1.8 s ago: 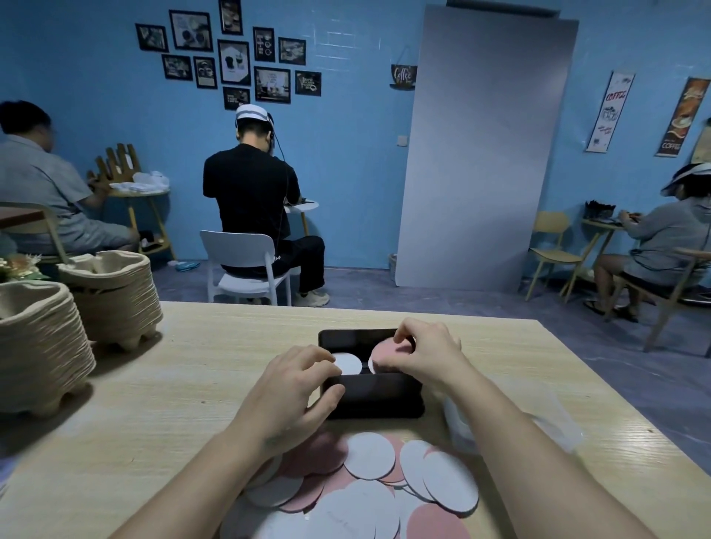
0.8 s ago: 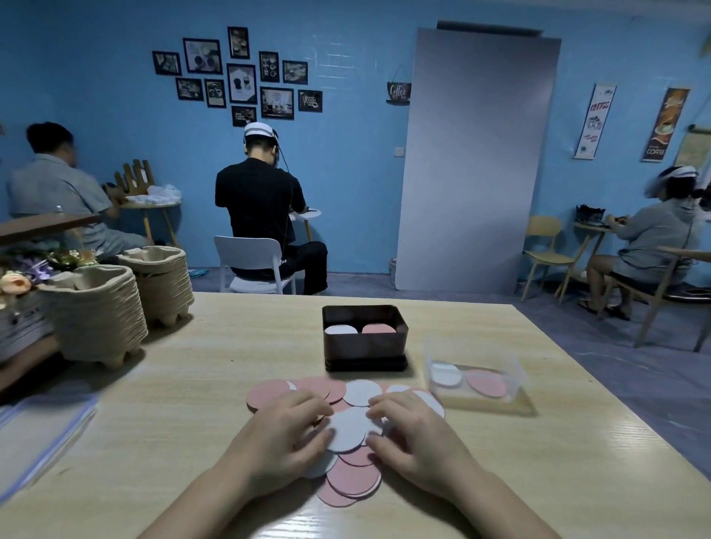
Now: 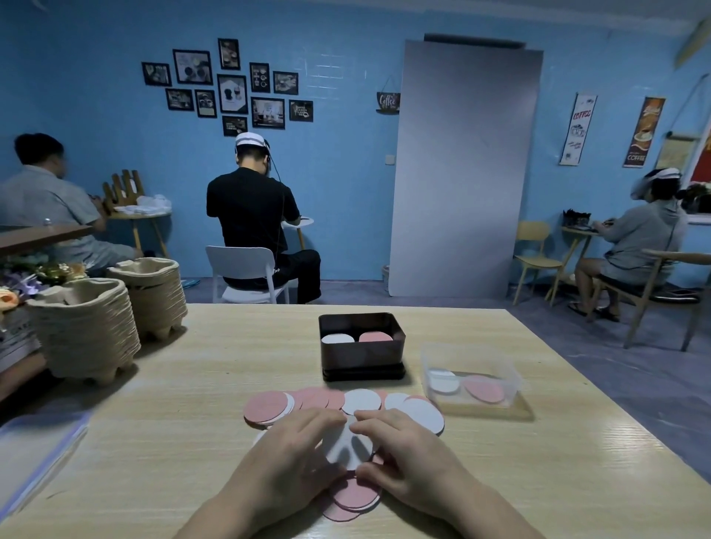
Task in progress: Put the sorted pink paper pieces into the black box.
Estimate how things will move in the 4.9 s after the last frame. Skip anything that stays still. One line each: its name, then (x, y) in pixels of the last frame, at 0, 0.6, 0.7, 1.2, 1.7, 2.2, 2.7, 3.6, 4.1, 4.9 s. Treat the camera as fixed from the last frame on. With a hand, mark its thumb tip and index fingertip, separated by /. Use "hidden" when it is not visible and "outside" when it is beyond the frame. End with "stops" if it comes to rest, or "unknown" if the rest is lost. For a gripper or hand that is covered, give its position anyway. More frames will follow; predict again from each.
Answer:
stack of white and pink paper discs: (351, 446) (388, 417) (389, 421) (394, 416) (369, 429) (370, 421) (371, 425) (397, 408) (399, 400) (358, 413)
left hand: (349, 467)/(349, 423) (358, 443)/(353, 411) (362, 445)/(355, 414) (363, 457)/(350, 426) (367, 451)/(354, 418) (353, 449)/(354, 422) (352, 442)/(352, 437) (364, 411)/(359, 399) (353, 424)/(350, 392) (346, 444)/(343, 403)
right hand: (357, 469)/(350, 426) (391, 443)/(392, 411) (389, 448)/(392, 415) (395, 444)/(400, 416) (378, 457)/(373, 416) (378, 450)/(377, 416) (372, 458)/(374, 430) (394, 433)/(399, 406) (396, 423)/(400, 397) (361, 442)/(364, 418)

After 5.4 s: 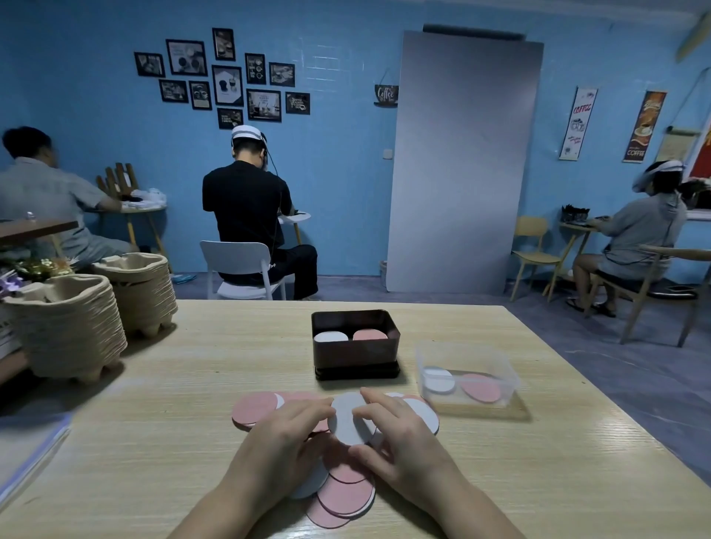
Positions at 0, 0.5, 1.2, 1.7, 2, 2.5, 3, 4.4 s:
stack of white and pink paper discs: (352, 418) (348, 414) (324, 414) (329, 412) (320, 423) (320, 416) (319, 417) (320, 437)
left hand: (326, 438)/(330, 426) (322, 426)/(324, 409) (256, 421)/(252, 396) (281, 435)/(280, 405) (309, 446)/(307, 419) (288, 436)/(297, 421) (281, 436)/(283, 420) (312, 474)/(305, 427)
right hand: (351, 451)/(356, 423) (345, 445)/(349, 419) (322, 446)/(327, 421) (324, 443)/(330, 416) (320, 451)/(321, 413) (322, 447)/(324, 417) (320, 450)/(320, 418) (326, 471)/(326, 434)

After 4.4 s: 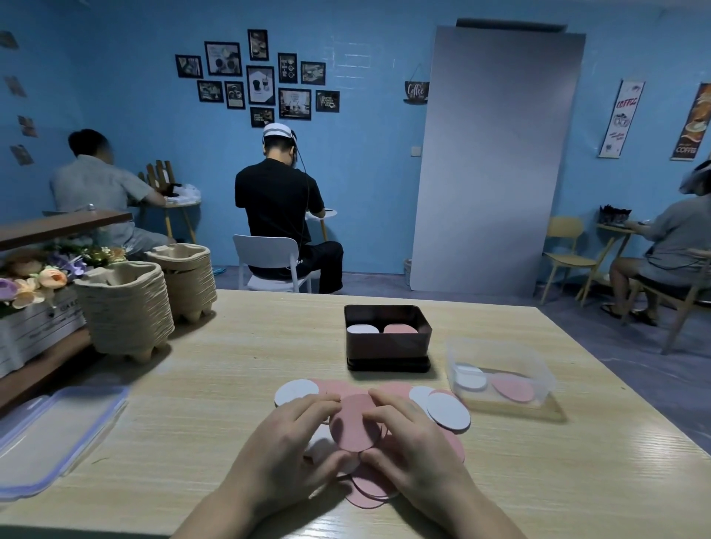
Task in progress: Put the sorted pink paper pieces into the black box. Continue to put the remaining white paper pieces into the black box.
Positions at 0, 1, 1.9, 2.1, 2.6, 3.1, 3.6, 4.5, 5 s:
stack of white and pink paper discs: (355, 422) (359, 419) (402, 313) (403, 313) (402, 327) stops
left hand: (349, 456)/(342, 412) (345, 442)/(346, 420) (363, 339)/(363, 334) (361, 340)/(362, 334) (360, 342)/(363, 333) (378, 412)/(379, 405) (381, 428)/(377, 425) (382, 428)/(377, 427) (419, 419)/(418, 401)
right hand: (362, 454)/(362, 420) (358, 450)/(370, 424) (399, 321)/(410, 314) (396, 320)/(411, 315) (406, 319)/(409, 313) (434, 408)/(434, 407) (448, 434)/(443, 427) (437, 438)/(448, 422) (450, 428)/(459, 409)

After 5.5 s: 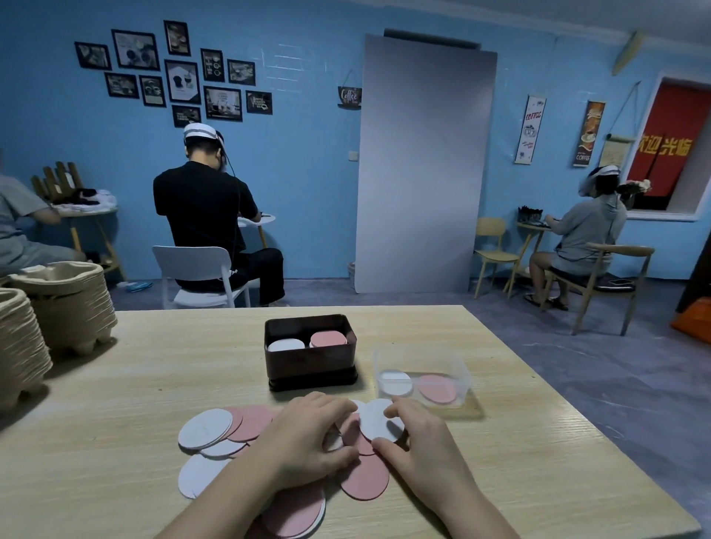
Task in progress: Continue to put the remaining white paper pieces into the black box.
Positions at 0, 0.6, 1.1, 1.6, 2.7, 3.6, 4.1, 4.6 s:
stack of white and pink paper discs: (381, 421) (376, 419) (325, 430) (328, 425) (386, 434) (341, 442) (344, 437) (378, 428)
left hand: (357, 450)/(358, 409) (310, 443)/(307, 406) (320, 454)/(315, 420) (307, 450)/(311, 426) (364, 501)/(363, 441) (336, 471)/(334, 430) (336, 470)/(332, 433) (333, 449)/(333, 431)
right hand: (372, 443)/(383, 421) (369, 441)/(377, 416) (326, 459)/(324, 423) (333, 451)/(332, 421) (378, 466)/(383, 428) (343, 474)/(337, 421) (342, 471)/(344, 429) (375, 466)/(376, 423)

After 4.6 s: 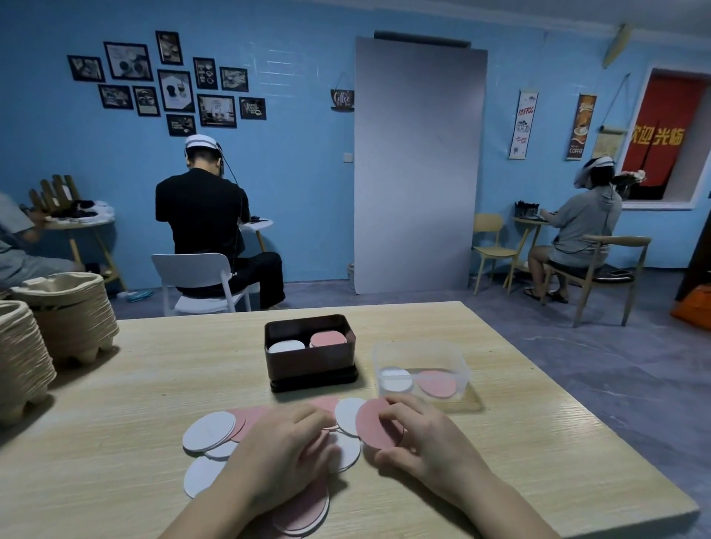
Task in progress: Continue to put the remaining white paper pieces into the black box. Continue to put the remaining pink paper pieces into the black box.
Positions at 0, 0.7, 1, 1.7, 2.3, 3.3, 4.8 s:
stack of white and pink paper discs: (379, 423) (390, 422) (389, 419) (317, 425) (319, 426) (322, 319) (319, 340)
left hand: (335, 445)/(334, 428) (351, 443)/(342, 430) (325, 441)/(322, 414) (311, 455)/(308, 421) (298, 444)/(302, 430) (280, 361)/(286, 353) (269, 461)/(272, 449)
right hand: (377, 461)/(376, 419) (383, 455)/(387, 419) (382, 449)/(386, 415) (318, 460)/(320, 414) (314, 460)/(324, 425) (314, 339)/(335, 324) (360, 438)/(353, 413)

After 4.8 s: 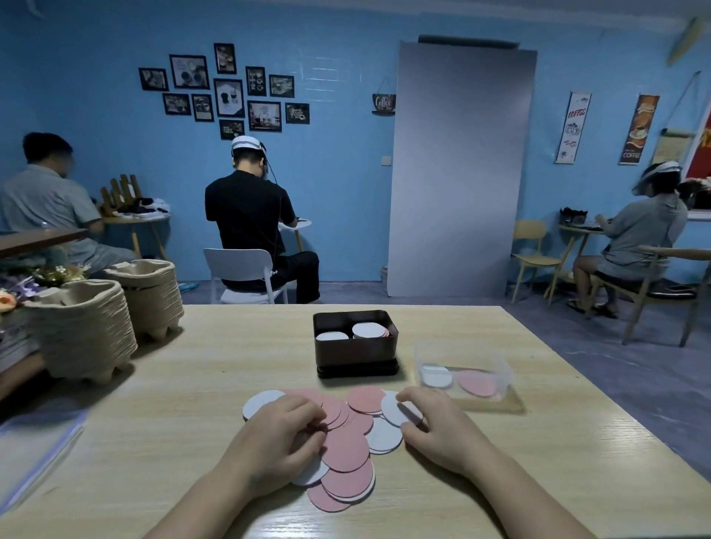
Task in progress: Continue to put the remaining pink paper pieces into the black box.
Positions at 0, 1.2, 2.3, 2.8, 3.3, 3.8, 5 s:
stack of white and pink paper discs: (400, 408) (340, 426) (347, 414) (347, 422) (345, 424) (338, 420) (335, 404)
left hand: (322, 434)/(323, 425) (337, 452)/(333, 409) (318, 430)/(320, 407) (309, 487)/(315, 431) (330, 458)/(326, 399) (323, 445)/(323, 409) (313, 436)/(317, 407)
right hand: (404, 425)/(396, 401) (348, 449)/(342, 406) (342, 438)/(346, 400) (343, 444)/(350, 411) (340, 453)/(338, 411) (347, 446)/(347, 414) (334, 432)/(338, 405)

